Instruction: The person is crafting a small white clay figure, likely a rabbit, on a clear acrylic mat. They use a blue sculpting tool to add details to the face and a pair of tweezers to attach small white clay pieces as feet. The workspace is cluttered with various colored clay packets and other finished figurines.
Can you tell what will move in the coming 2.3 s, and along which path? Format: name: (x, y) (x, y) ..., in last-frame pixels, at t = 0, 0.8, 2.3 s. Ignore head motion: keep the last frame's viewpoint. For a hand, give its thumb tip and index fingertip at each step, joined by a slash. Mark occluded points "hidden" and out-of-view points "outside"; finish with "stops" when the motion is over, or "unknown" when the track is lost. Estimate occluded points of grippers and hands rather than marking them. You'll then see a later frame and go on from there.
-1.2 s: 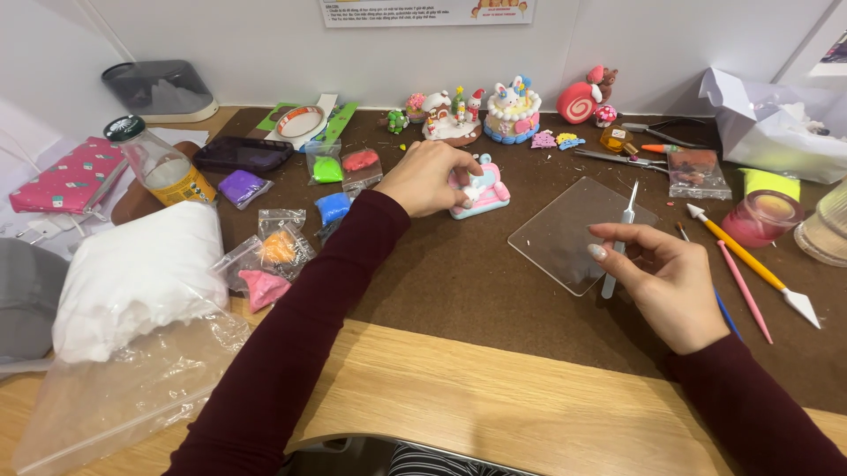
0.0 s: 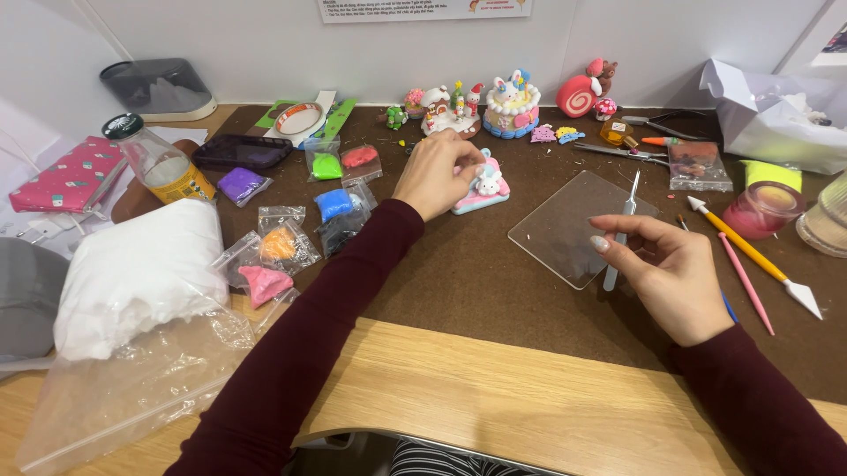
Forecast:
small white clay rabbit figure: (487, 181) (486, 181) outside
left hand: (474, 169)/(485, 164) (477, 170)/(480, 172) outside
right hand: (597, 244)/(592, 225) (597, 243)/(592, 228) (585, 249)/(579, 237)

